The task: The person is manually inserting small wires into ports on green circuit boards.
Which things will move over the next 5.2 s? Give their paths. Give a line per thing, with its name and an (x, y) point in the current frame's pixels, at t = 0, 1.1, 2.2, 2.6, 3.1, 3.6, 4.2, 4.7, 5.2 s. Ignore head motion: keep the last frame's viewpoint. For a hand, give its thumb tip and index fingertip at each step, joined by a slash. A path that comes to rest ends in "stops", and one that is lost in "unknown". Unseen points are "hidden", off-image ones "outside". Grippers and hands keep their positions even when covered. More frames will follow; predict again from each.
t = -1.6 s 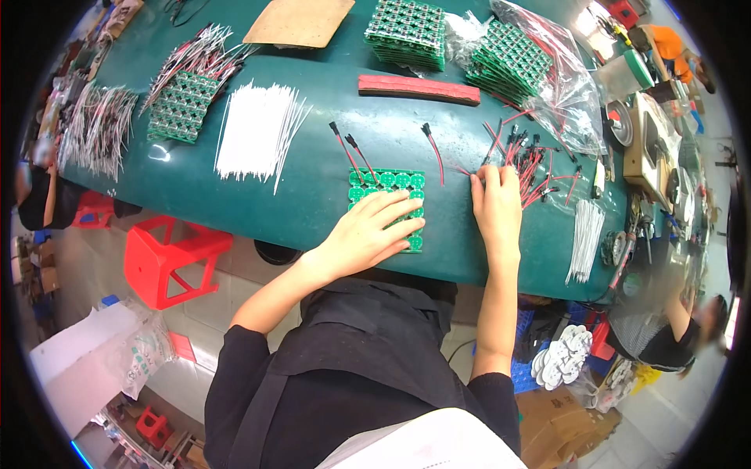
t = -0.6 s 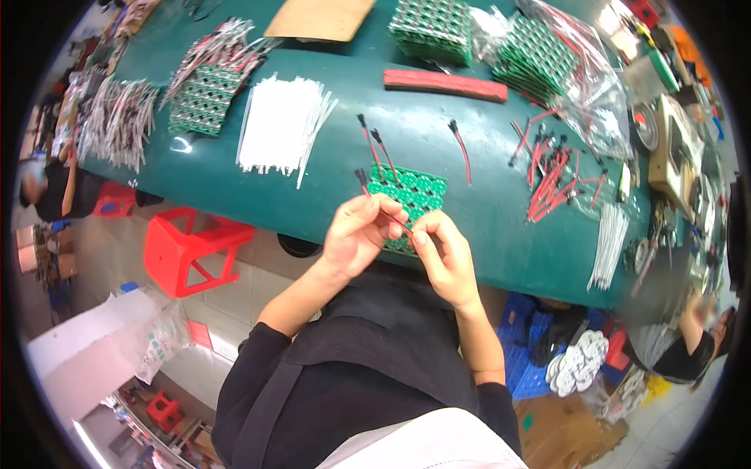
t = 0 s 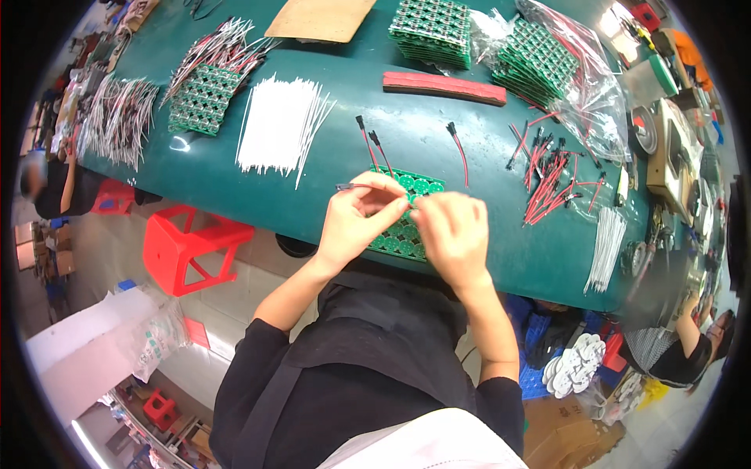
red and black wire with plug: (371, 190) (385, 181) (398, 150) stops
red and black wire with plug: (461, 151) (458, 153) (402, 199) (408, 187) (405, 191) (407, 195) (418, 153) stops
red and black wire with plug: (521, 142) (521, 142) (521, 142) (494, 148) (501, 161) (498, 173) (442, 237) (406, 200) (417, 185)
left hand: (403, 204)/(400, 190) (400, 188)/(400, 180) (420, 212)/(419, 202) (417, 189)/(415, 182) (417, 190)/(415, 185) (417, 192)/(412, 190) (430, 214)/(432, 206) (430, 217)/(429, 209) (429, 191)/(427, 184)
right hand: (421, 208)/(432, 201) (468, 187)/(479, 188) (436, 214)/(443, 209) (503, 168)/(517, 171) (497, 192)/(508, 195) (489, 206)/(499, 209) (445, 259)/(449, 263) (437, 226)/(439, 219) (473, 212)/(474, 209)

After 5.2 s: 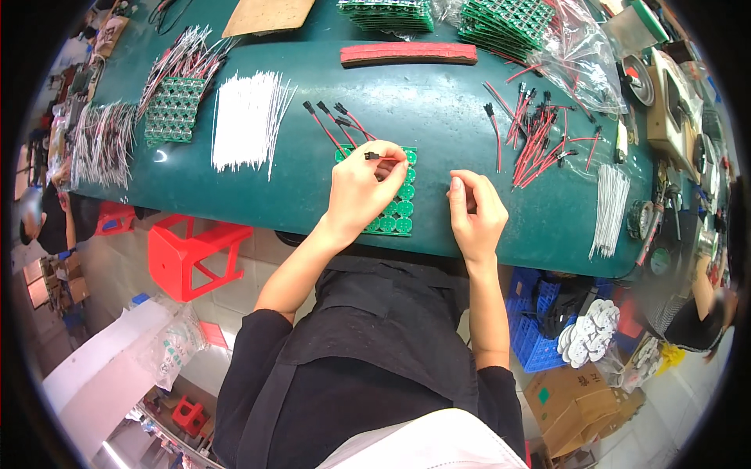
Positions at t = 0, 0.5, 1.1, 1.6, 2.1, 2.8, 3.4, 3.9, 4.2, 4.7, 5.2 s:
red and black wire with plug: (386, 157) (387, 159) (408, 146) (405, 116) stops
bunch of white wires: hidden hidden hidden hidden hidden (231, 134) (276, 142) (305, 152) (309, 142) (311, 145) (345, 136)
bunch of thin grey-white wires: hidden hidden hidden (614, 206) (618, 207) (645, 205) (502, 191) (494, 183) (405, 154) (381, 157) (412, 150)
left hand: (404, 162)/(401, 155) (404, 164)/(400, 158) (415, 163)/(408, 153) (412, 156)/(403, 158) (262, 146)/(258, 144) (234, 131)/(236, 135) (280, 150)/(281, 137) (316, 160)/(316, 151) (334, 165)/(332, 153) (334, 161)/(331, 151) (341, 167)/(339, 149)
right hand: (454, 179)/(455, 176) (452, 180)/(453, 176) (458, 182)/(459, 178) (608, 219)/(613, 221) (616, 221)/(623, 221) (623, 227)/(624, 223) (477, 183)/(479, 178) (457, 176)/(460, 169) (371, 166)/(375, 155) (358, 162)/(361, 148) (380, 159)/(386, 151)

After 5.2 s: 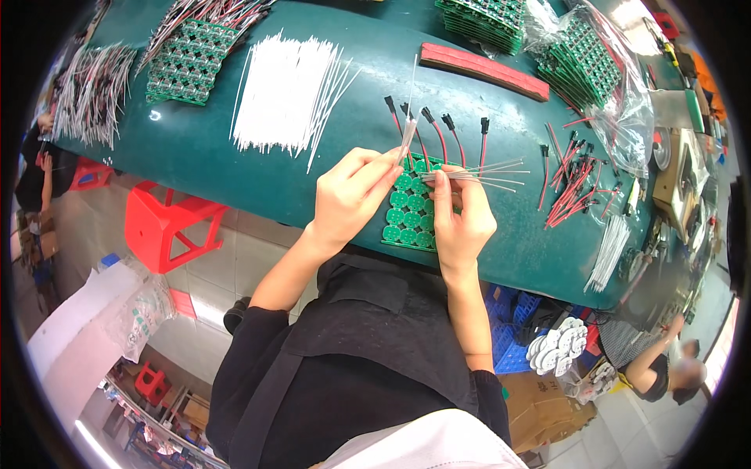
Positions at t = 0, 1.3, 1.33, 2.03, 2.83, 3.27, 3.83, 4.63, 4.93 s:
bunch of white wires: (406, 141) (381, 146) (382, 146) (406, 148) (402, 146) (401, 150) (428, 148) (414, 150) (415, 151)
bunch of thin grey-white wires: (473, 175) (490, 177) (490, 177) (487, 175) (483, 174) (482, 175) (498, 178) (483, 162) (504, 175)
left hand: (394, 173)/(398, 154) (407, 168)/(406, 158) (407, 168)/(405, 158) (410, 172)/(413, 155) (423, 179)/(423, 162) (424, 174)/(422, 165) (428, 175)/(432, 156) (440, 180)/(435, 175) (441, 179)/(435, 173)
right hand: (438, 175)/(446, 168) (453, 179)/(460, 175) (453, 179)/(460, 175) (452, 177)/(460, 173) (449, 175)/(459, 172) (449, 176)/(458, 171) (466, 179)/(477, 171) (458, 179)/(469, 169) (474, 183)/(485, 174)

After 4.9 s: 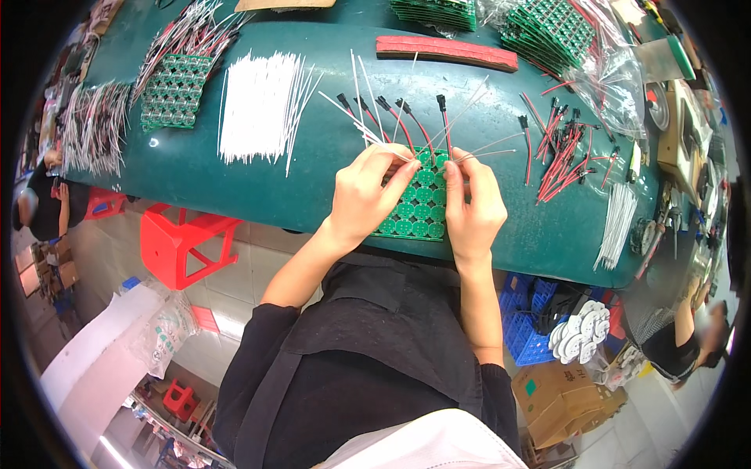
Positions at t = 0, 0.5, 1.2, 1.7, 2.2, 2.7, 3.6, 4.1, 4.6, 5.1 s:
bunch of white wires: (383, 142) (415, 133) (399, 141) (430, 136) (404, 149) (424, 145) hidden hidden hidden hidden
bunch of thin grey-white wires: (479, 152) (483, 157) (478, 159) (488, 164) (483, 170) (465, 153) hidden hidden hidden hidden
red and black wire with plug: hidden hidden hidden hidden hidden hidden hidden hidden (543, 141) (543, 183)
left hand: (413, 165)/(406, 160) (422, 166)/(418, 141) (428, 168)/(425, 157) (433, 168)/(433, 145) (430, 179)/(423, 149) (435, 178)/(429, 154) (449, 173)/(438, 148) (448, 170)/(440, 146) (454, 166)/(450, 138) (426, 208)/(421, 187)
right hand: (449, 165)/(458, 154) (454, 165)/(462, 162) (454, 165)/(462, 161) (459, 174)/(470, 161) (453, 181)/(463, 168) (456, 179)/(467, 165) (476, 172)/(484, 159) (480, 168)/(488, 154) (546, 162)/(559, 168) (535, 203)/(534, 207)

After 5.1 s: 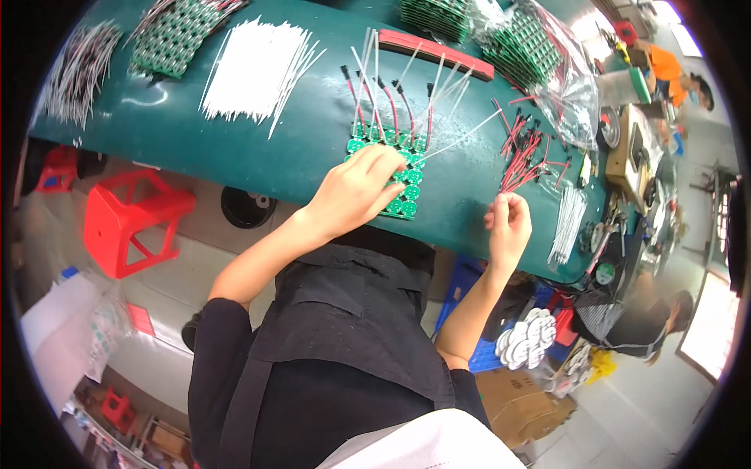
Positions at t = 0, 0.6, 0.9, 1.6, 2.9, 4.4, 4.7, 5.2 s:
red and black wire with plug: (505, 178) (412, 182) (416, 162) (411, 165) (407, 165) (433, 136) stops
red and black wire with plug: hidden hidden hidden (524, 180) hidden (378, 154) (377, 155) (385, 156)
red and black wire with plug: hidden hidden hidden hidden hidden (511, 178) (518, 181) (529, 179)
left hand: (400, 188)/(402, 163) (417, 208)/(416, 193) (414, 173)/(414, 164) (405, 170)/(407, 165) (404, 170)/(402, 166) (392, 163)/(390, 155) stops
right hand: (496, 195)/(495, 200) (420, 212)/(432, 208) (487, 184)/(500, 186) (515, 199)/(512, 200) unknown

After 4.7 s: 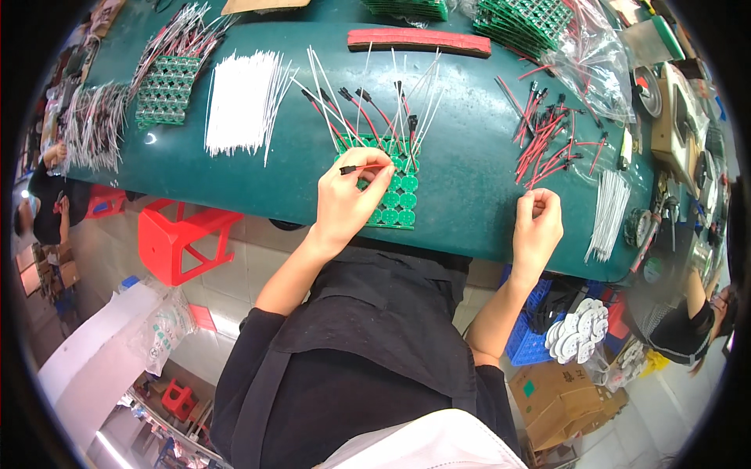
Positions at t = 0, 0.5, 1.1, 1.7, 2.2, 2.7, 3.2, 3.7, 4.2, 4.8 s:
red and black wire with plug: (365, 168) (372, 168) (392, 139) stops
red and black wire with plug: (542, 171) (546, 172) (404, 196) (350, 165) (350, 169) (355, 171) (373, 135) stops
red and black wire with plug: hidden hidden hidden (552, 168) (553, 169) (567, 177) (451, 172) (328, 163) (331, 169) (351, 140)
red and black wire with plug: hidden hidden hidden hidden hidden hidden hidden hidden (538, 166) (480, 164)
left hand: (389, 170)/(385, 161) (392, 170)/(388, 164) (407, 200)/(400, 181) (371, 168)/(365, 163) (369, 170)/(363, 165) (373, 170)/(364, 164) (385, 176)/(368, 160) (357, 167)/(353, 159) (358, 168)/(353, 160) (366, 164)/(350, 155)
right hand: (527, 192)/(533, 196) (531, 203)/(538, 192) (441, 207)/(441, 201) (527, 181)/(541, 190) (537, 192)/(540, 196) (540, 201)/(542, 204) (434, 211)/(441, 205) (504, 171)/(525, 177) (536, 187)/(538, 190) (460, 206)/(462, 202)

